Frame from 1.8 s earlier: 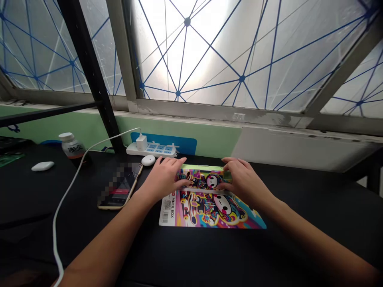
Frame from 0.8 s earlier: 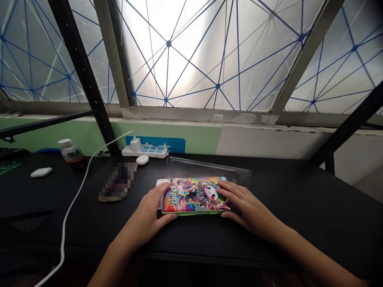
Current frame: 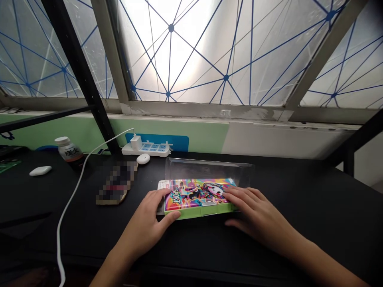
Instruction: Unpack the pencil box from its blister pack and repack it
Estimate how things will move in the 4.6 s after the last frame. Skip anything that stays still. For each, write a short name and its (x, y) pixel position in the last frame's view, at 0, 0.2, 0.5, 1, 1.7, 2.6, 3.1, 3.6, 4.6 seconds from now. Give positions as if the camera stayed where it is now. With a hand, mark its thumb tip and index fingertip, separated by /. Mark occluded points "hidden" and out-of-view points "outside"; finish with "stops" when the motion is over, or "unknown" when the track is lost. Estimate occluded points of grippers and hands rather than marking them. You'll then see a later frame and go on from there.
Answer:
colorful green pencil box: (199, 201) (204, 203) (203, 201) (203, 202) (208, 205) (210, 164) (202, 169) (195, 169) (185, 172)
clear plastic blister shell: (208, 171) (208, 171) (208, 171) (208, 171) (208, 171) (208, 171) (205, 174) (200, 169) (189, 172)
printed cardboard backing card: (197, 183) (197, 183) (197, 183) (197, 183) (197, 183) (197, 183) (197, 183) (200, 195) (229, 205)
left hand: (174, 209)/(171, 191) (171, 203)/(173, 194) (174, 205)/(171, 188) (174, 211)/(167, 177) (173, 209)/(175, 187) (190, 171)/(182, 154) (196, 168)/(188, 162) (187, 169)/(182, 159) (178, 169)/(177, 165)
right hand: (231, 212)/(225, 195) (235, 207)/(229, 192) (220, 201)/(215, 189) (198, 187)/(201, 188) (249, 255)/(230, 192) (233, 179)/(230, 157) (214, 184)/(209, 170) (206, 218)/(195, 201) (224, 182)/(235, 184)

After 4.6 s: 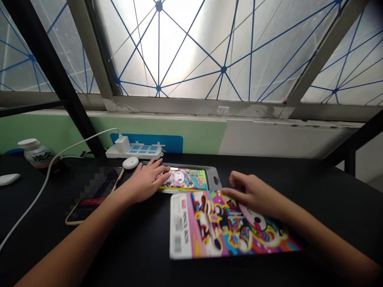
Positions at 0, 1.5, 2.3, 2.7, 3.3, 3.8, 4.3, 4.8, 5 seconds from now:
colorful green pencil box: (178, 179) (184, 189) (187, 197) (184, 196) hidden hidden (201, 187) (201, 181) (204, 183)
clear plastic blister shell: (183, 179) (190, 192) (186, 198) (165, 199) hidden hidden (209, 186) (196, 182) (196, 185)
printed cardboard backing card: (230, 223) (268, 199) (244, 205) (239, 204) (186, 199) (199, 195) (208, 204) (197, 191) (198, 170)
left hand: (170, 175)/(170, 170) (185, 190)/(183, 176) (157, 155)/(168, 157) (148, 152)/(166, 157) (160, 162)/(167, 160) (180, 178)/(171, 174) (187, 197)/(184, 180) (181, 193)/(186, 166) (189, 198)/(187, 162)
right hand: (223, 190)/(235, 192) (231, 179)/(235, 182) (224, 188)/(224, 182) (224, 189)/(222, 178) (175, 184)/(179, 169) (222, 186)/(234, 181) (232, 202)/(213, 184) (218, 191)/(216, 164) (220, 195)/(220, 164)

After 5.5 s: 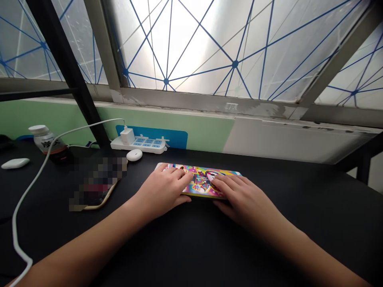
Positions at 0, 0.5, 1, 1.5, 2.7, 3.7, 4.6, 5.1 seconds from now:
colorful green pencil box: (200, 196) (188, 190) (176, 184) hidden (195, 171) (193, 172) (199, 225) (204, 224)
printed cardboard backing card: (201, 181) (212, 184) (231, 186) (237, 189) (192, 208) (190, 198) stops
left hand: (189, 199)/(190, 178) (191, 199)/(185, 165) (192, 200)/(189, 163) unknown
right hand: (219, 198)/(210, 184) (221, 216)/(211, 183) (207, 213)/(200, 179) (236, 206)/(219, 184) (164, 236)/(165, 199) (208, 178)/(212, 166) (234, 251)/(227, 217) (239, 196)/(233, 196)

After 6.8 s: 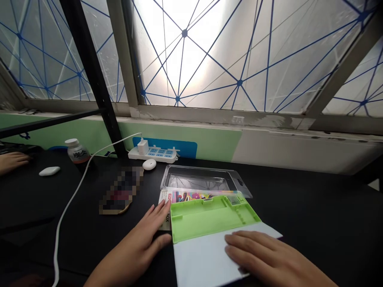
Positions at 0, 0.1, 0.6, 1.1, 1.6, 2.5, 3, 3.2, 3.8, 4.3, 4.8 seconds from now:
colorful green pencil box: (212, 221) (213, 222) (211, 219) (218, 229) (200, 178) (194, 177) (195, 177) (195, 180) (195, 190) (197, 192) (201, 195)
clear plastic blister shell: (205, 180) (205, 180) (205, 180) (205, 180) (203, 179) (196, 177) (198, 177) (200, 181) (200, 192) (202, 194) (207, 196)
printed cardboard backing card: (197, 197) (197, 197) (197, 197) (197, 197) (197, 197) (224, 222) (236, 233) (260, 218) (277, 212) (292, 208) (278, 211)
left hand: (168, 235)/(171, 203) (166, 227)/(169, 203) (165, 216)/(170, 200) (172, 218)/(173, 200) (185, 180)/(176, 170) (194, 175)/(188, 164) (194, 177)/(191, 166) (196, 180)/(193, 174) (203, 188)/(198, 182) (203, 188)/(199, 182) (211, 192)/(206, 185)
right hand: (245, 285)/(223, 258) outside/(226, 268) (257, 246)/(243, 237) (259, 259)/(249, 211) (220, 186)/(215, 171) (223, 232)/(215, 213) (232, 206)/(242, 208) (248, 194)/(260, 199) (242, 190)/(244, 191) (253, 188)/(256, 189) (244, 190)/(248, 192)

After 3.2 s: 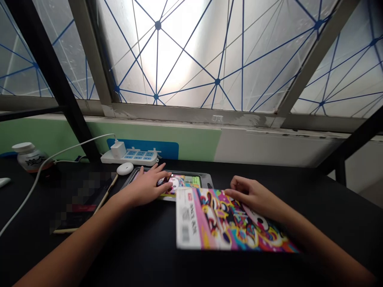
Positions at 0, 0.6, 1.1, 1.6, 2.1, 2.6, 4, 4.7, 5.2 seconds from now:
colorful green pencil box: (174, 183) (172, 194) (174, 196) (178, 199) (196, 207) (168, 204) (204, 198) (200, 199) (185, 198)
clear plastic blister shell: (176, 184) (174, 197) (175, 199) (179, 201) (196, 209) (164, 210) (205, 199) (201, 199) (184, 195)
printed cardboard backing card: (232, 221) (248, 211) (263, 205) (250, 211) (254, 212) (226, 208) (208, 215) (204, 190) (190, 191)
left hand: (173, 184)/(172, 176) (180, 192)/(177, 185) (180, 192)/(177, 185) (187, 195)/(184, 188) (173, 167)/(177, 172) (167, 165)/(177, 170) (190, 206)/(184, 180) (192, 203)/(196, 183) (196, 213)/(188, 182)
right hand: (225, 194)/(236, 198) (220, 191)/(223, 191) (230, 187)/(234, 188) (221, 189)/(227, 191) (234, 197)/(232, 191) (210, 202)/(206, 180) (220, 200)/(217, 184) (217, 200)/(207, 183) (202, 218)/(193, 190)

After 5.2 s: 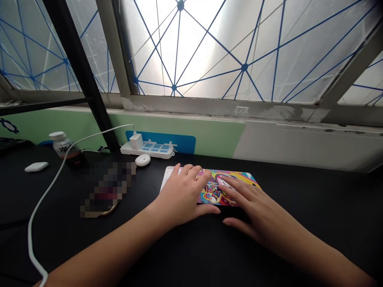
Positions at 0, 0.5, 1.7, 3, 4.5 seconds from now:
colorful green pencil box: (207, 194) (192, 191) (196, 174) (203, 180) (206, 240)
clear plastic blister shell: (205, 191) (188, 187) (198, 175) (207, 184) (208, 183)
printed cardboard backing card: (211, 187) hidden (274, 227) (206, 215) (206, 215)
left hand: (220, 211)/(210, 177) (214, 208)/(202, 168) (195, 176)/(189, 164) (201, 178)/(191, 166) (167, 239)/(163, 198)

